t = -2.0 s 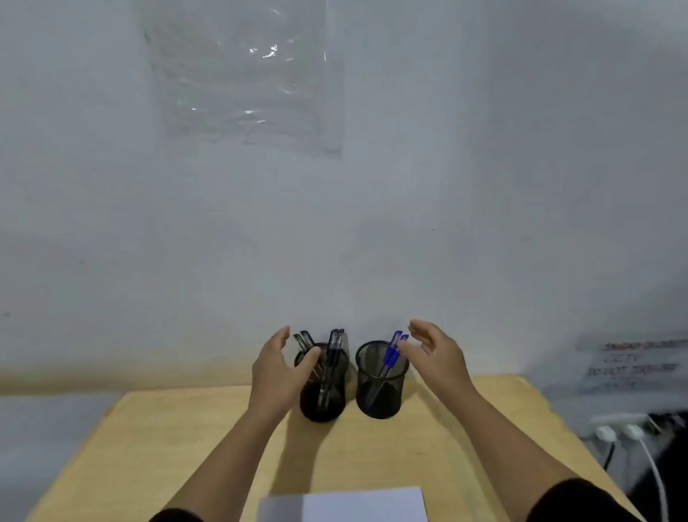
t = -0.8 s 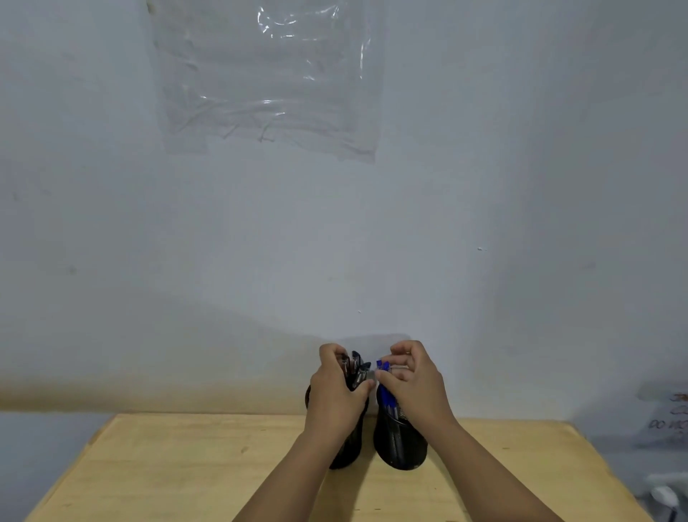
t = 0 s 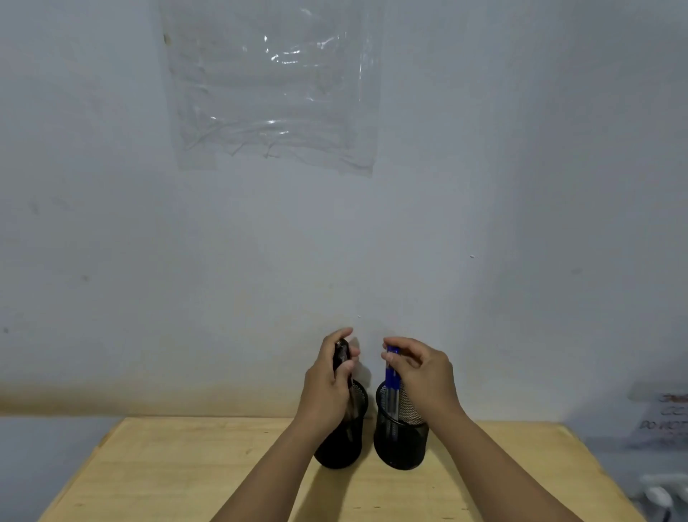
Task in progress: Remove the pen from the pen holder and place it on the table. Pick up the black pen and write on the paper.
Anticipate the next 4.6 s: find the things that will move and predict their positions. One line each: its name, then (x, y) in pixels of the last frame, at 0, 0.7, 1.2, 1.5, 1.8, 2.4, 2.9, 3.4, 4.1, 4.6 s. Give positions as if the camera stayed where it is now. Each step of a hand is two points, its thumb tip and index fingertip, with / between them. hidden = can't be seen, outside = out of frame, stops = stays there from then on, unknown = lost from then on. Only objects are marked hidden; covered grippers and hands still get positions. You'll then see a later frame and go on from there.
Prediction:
black gel pen: (343, 371) hidden hidden hidden hidden (299, 396) (289, 496) (293, 519) outside (298, 483)
black gel pen: hidden hidden hidden hidden hidden (300, 391) (286, 494) (291, 512) outside outside
black gel pen: hidden hidden hidden hidden hidden (300, 388) (284, 488) (289, 505) (279, 514) (279, 514)
black gel pen: hidden hidden hidden hidden hidden (304, 374) (299, 467) (295, 481) stops
pair of blue pens: (392, 387) (401, 387) (400, 396) (406, 396) (407, 396) (418, 383) (398, 484) (392, 501) (398, 507) (398, 507)
left hand: (348, 356)/(354, 329) (340, 371)/(339, 358) (366, 381)/(354, 355) (386, 400)/(379, 369) (376, 385)/(379, 381) (268, 341)/(272, 338) (240, 456)/(241, 448) (259, 473)/(247, 464) (260, 519)/outside (262, 512)/(260, 505)
right hand: (385, 353)/(383, 338) (399, 349)/(399, 334) (398, 360)/(397, 345) (405, 359)/(405, 345) (406, 360)/(406, 345) (448, 346)/(458, 333) (428, 456)/(437, 443) (392, 479)/(395, 456) outside (304, 483)/(312, 475)

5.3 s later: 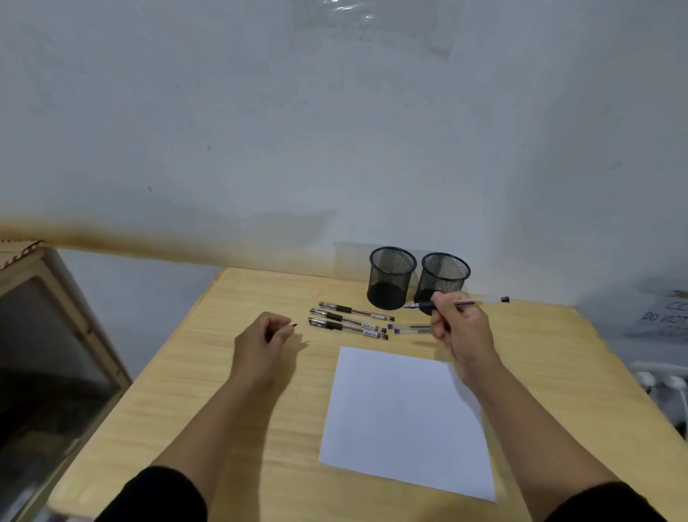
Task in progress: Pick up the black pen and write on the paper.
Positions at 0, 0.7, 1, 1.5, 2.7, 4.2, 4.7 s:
black gel pen: (457, 303) (429, 341) (404, 374) (363, 399) (357, 406) (363, 399) (405, 360)
pen cap with black clip: (283, 328) (317, 347) stops
left hand: (288, 328)/(292, 324) (322, 343)/(318, 329) (333, 406)/(336, 397) (330, 405)/(334, 392) (331, 405)/(335, 391) (333, 405)/(336, 392) (311, 348)/(307, 336)
right hand: (435, 295)/(436, 305) (407, 331)/(397, 331) (372, 376)/(369, 378) (336, 422)/(328, 429) (329, 432)/(325, 440) (333, 421)/(329, 427) (380, 359)/(373, 361)

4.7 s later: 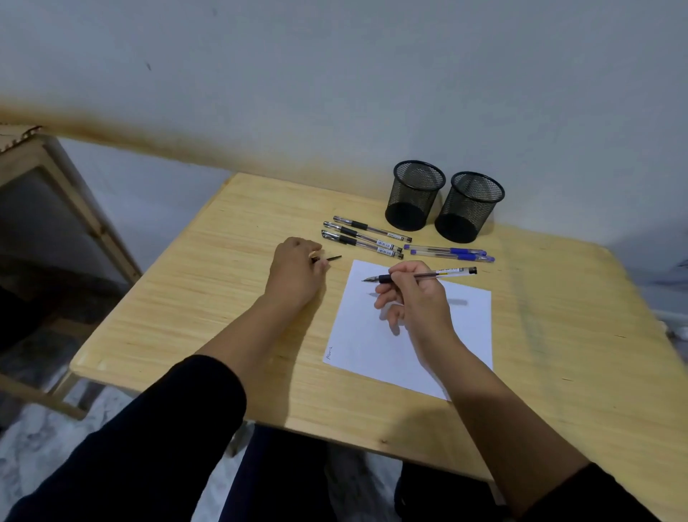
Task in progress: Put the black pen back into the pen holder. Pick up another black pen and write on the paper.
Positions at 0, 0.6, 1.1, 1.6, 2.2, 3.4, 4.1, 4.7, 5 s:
black gel pen: (421, 276) (420, 243) (420, 241) (388, 238) (441, 164) (410, 183) stops
black gel pen: (362, 245) (362, 245) (362, 245) (362, 245) (362, 245) (362, 245) (359, 239) (391, 226) (395, 241)
pen cap with black clip: (326, 259) (357, 255) (366, 255) hidden hidden hidden hidden hidden hidden
left hand: (322, 259)/(319, 248) (348, 256)/(354, 250) (364, 256)/(373, 248) (347, 229)/(357, 220) (405, 166)/(408, 156) (358, 217)/(359, 207) (334, 234)/(342, 231) (353, 226)/(363, 221) (357, 235)/(369, 233)
right hand: (395, 272)/(387, 273) (393, 243)/(394, 243) (396, 242)/(399, 246) (419, 239)/(410, 246) (438, 159)/(435, 157) (381, 217)/(381, 211) (364, 232)/(361, 235) (371, 217)/(367, 223) (372, 234)/(367, 242)

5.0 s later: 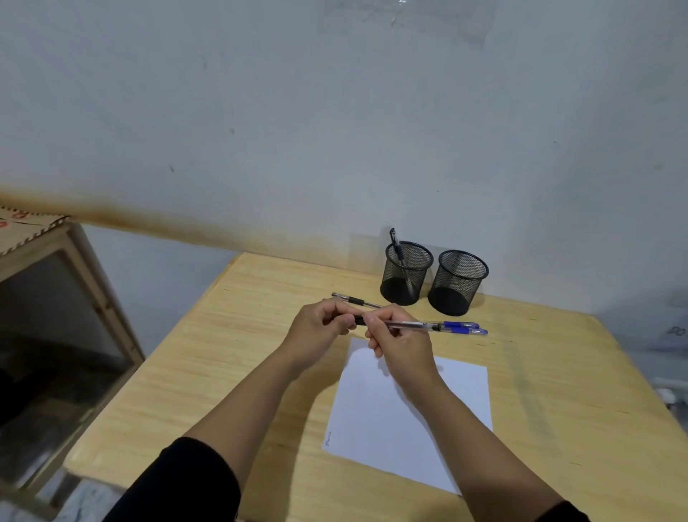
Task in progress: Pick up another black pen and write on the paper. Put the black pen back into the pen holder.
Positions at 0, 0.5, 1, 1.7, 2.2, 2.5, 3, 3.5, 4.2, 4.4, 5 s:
black gel pen: (389, 323) (400, 332) (414, 350) (370, 378) (368, 384) (369, 382) (371, 381) (371, 380) (420, 351) (418, 330) (418, 333)
pen cap with black clip: hidden (322, 343) (319, 336) (316, 337) (316, 337) (316, 337) (316, 337) (316, 337) (325, 332) (348, 327) (363, 335)
left hand: (354, 316)/(364, 315) (324, 339)/(330, 342) (321, 334)/(326, 328) (333, 408)/(338, 398) (334, 407)/(338, 396) (334, 407)/(337, 397) (332, 407)/(338, 395) (331, 405)/(338, 396) (324, 333)/(326, 332) (337, 330)/(346, 325) (357, 332)/(369, 327)
right hand: (367, 316)/(363, 324) (376, 320)/(372, 330) (391, 340)/(380, 340) (343, 400)/(342, 407) (336, 405)/(340, 412) (337, 403)/(339, 411) (338, 402)/(341, 406) (342, 398)/(343, 404) (397, 342)/(387, 336) (390, 326)/(391, 328) (392, 327)/(398, 338)

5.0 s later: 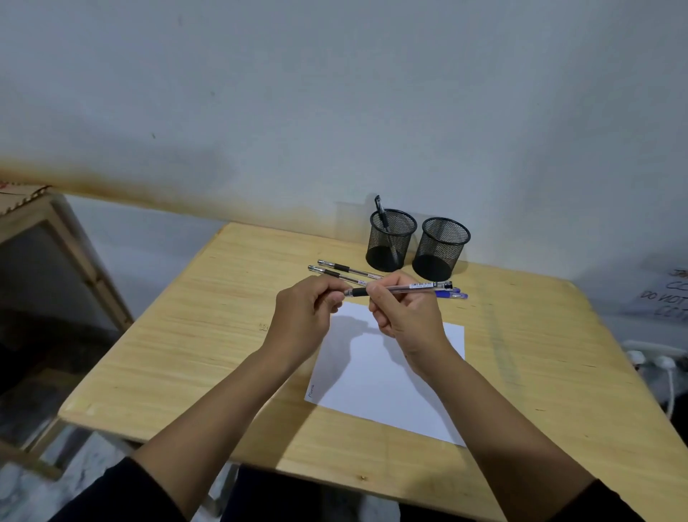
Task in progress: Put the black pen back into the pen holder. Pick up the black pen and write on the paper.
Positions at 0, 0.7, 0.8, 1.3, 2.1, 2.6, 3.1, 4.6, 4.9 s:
black gel pen: (394, 288) (341, 284) (336, 288) (420, 311) outside outside hidden hidden hidden
left hand: (336, 290)/(348, 286) (298, 267)/(293, 254) (296, 263)/(291, 253) (407, 263)/(410, 244) outside outside outside (315, 271)/(323, 263) (309, 269)/(312, 268)
right hand: (370, 284)/(374, 293) (360, 294)/(351, 284) (352, 296)/(342, 292) (421, 286)/(421, 274) outside outside outside (354, 278)/(348, 269) (346, 272)/(345, 274)

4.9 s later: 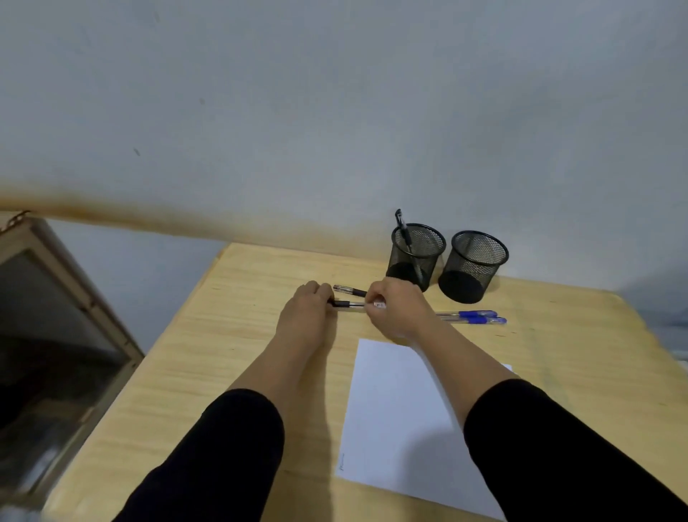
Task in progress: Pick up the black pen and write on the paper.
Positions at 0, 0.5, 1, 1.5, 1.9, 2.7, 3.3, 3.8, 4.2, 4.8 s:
black gel pen: (357, 305) (374, 276) (373, 285) (422, 262) (415, 278) (411, 333) (401, 343) (388, 347) stops
pen cap with black clip: hidden hidden hidden (275, 314) (289, 314) (298, 316) stops
left hand: (326, 301)/(328, 297) (332, 293)/(338, 293) (330, 308)/(338, 310) (279, 308)/(285, 312) (284, 315)/(293, 309) (346, 388)/(349, 379) (351, 415)/(349, 390) stops
right hand: (368, 302)/(366, 303) (347, 283)/(352, 292) (347, 300)/(354, 311) (391, 274)/(399, 285) (391, 287)/(397, 297) (378, 375)/(380, 375) (372, 398)/(367, 406) (356, 416)/(351, 427) (350, 420)/(348, 437) (354, 418)/(349, 431)

